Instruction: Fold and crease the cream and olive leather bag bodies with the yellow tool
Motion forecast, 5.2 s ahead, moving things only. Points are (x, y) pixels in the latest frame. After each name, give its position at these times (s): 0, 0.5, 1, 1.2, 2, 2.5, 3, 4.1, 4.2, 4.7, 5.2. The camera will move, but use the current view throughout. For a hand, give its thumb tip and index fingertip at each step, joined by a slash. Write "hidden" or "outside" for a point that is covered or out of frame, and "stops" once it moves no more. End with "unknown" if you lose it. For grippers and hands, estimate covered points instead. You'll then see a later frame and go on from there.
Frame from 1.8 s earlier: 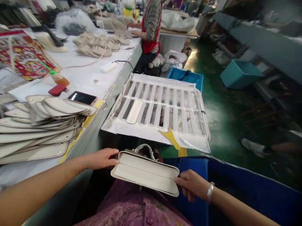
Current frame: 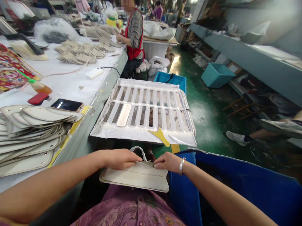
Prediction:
left hand: (136, 166)/(145, 164) (122, 161)/(132, 160) (118, 164)/(131, 163) (116, 163)/(128, 162) (108, 161)/(116, 158) (118, 164)/(123, 158) (147, 191)/(152, 189) (150, 184)/(151, 185) (150, 183)/(150, 184) (138, 186)/(138, 182) (133, 183)/(131, 186)
right hand: (154, 167)/(153, 167) (151, 165)/(148, 165) (135, 164)/(134, 167) (125, 162)/(126, 166) (112, 158)/(114, 163) (151, 163)/(148, 164) (164, 193)/(162, 188) (165, 187)/(165, 181) (165, 187)/(164, 180) (161, 206)/(153, 188) (139, 200)/(139, 185)

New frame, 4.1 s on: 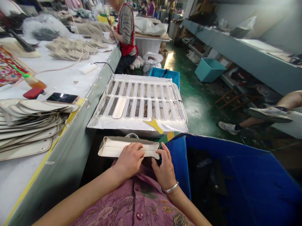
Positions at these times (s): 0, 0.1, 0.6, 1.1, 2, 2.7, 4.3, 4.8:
left hand: (143, 157)/(144, 157) (142, 156)/(143, 156) (132, 158)/(131, 154) (127, 155)/(126, 158) (105, 154)/(108, 155) (100, 152)/(102, 150) (114, 159)/(118, 137) (146, 165)/(149, 141)
right hand: (155, 158)/(155, 153) (155, 158)/(154, 152) (151, 171)/(145, 158) (133, 170)/(133, 157) (126, 164)/(125, 154) (118, 162)/(113, 153) (158, 153)/(157, 143) unknown

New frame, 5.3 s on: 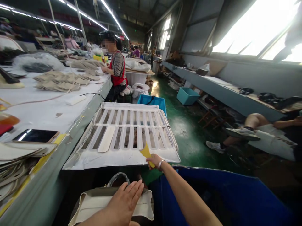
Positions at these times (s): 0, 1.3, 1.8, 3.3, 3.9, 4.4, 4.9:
cream and olive leather bag body: (112, 205) hidden (111, 203) (109, 212) (112, 211) (114, 212) (111, 211)
yellow forked creasing tool: (147, 154) (160, 200) (159, 200) (157, 214) (161, 184) (152, 183) outside
right hand: (145, 157)/(146, 157) (145, 179)/(150, 187) (143, 181)/(147, 188) (142, 189)/(146, 196) (153, 160)/(145, 173) (156, 159)/(147, 171) outside

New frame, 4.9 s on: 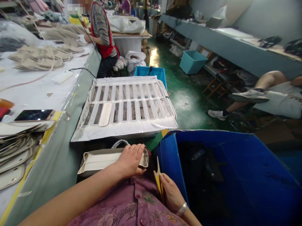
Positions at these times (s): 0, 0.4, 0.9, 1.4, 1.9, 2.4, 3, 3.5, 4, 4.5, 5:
yellow forked creasing tool: (159, 181) (157, 177) (156, 169) (153, 167) (150, 167) (146, 168) (145, 169) (157, 149) (143, 141) (159, 142) (148, 136)
left hand: (145, 170)/(145, 146) (141, 164)/(146, 145) (140, 160)/(148, 144) (139, 159)/(148, 146) (133, 164)/(142, 145) (129, 165)/(140, 152) (135, 168)/(140, 148) (138, 173)/(139, 149) (137, 170)/(140, 150) (139, 172)/(140, 151) (138, 173)/(139, 150)
right hand: (161, 174)/(158, 179) (156, 176)/(159, 177) (150, 165)/(152, 168) (147, 163)/(148, 168) (146, 161)/(147, 167) (144, 162)/(142, 166) (143, 161)/(144, 166) (150, 146)/(149, 146) (137, 143)/(137, 144) (153, 137)/(152, 138) (140, 135)/(142, 138)

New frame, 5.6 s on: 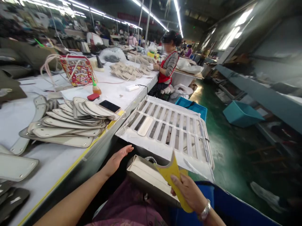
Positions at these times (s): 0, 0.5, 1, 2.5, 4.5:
cream and olive leather bag body: (155, 179) (155, 176) (150, 175) (146, 171) (153, 186)
yellow forked creasing tool: (175, 178) (154, 159) (142, 151) (147, 154) (133, 201)
left hand: (129, 154)/(135, 149) (134, 157)/(141, 154) (124, 156)/(138, 161) (136, 156)/(140, 158) (124, 156)/(136, 156)
right hand: (173, 175)/(171, 181) (145, 151)/(148, 156) (130, 149)/(135, 154) (135, 153)/(139, 158) (134, 187)/(129, 198)

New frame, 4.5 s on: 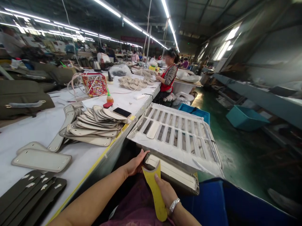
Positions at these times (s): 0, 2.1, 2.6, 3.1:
yellow forked creasing tool: (155, 185) hidden hidden (168, 176)

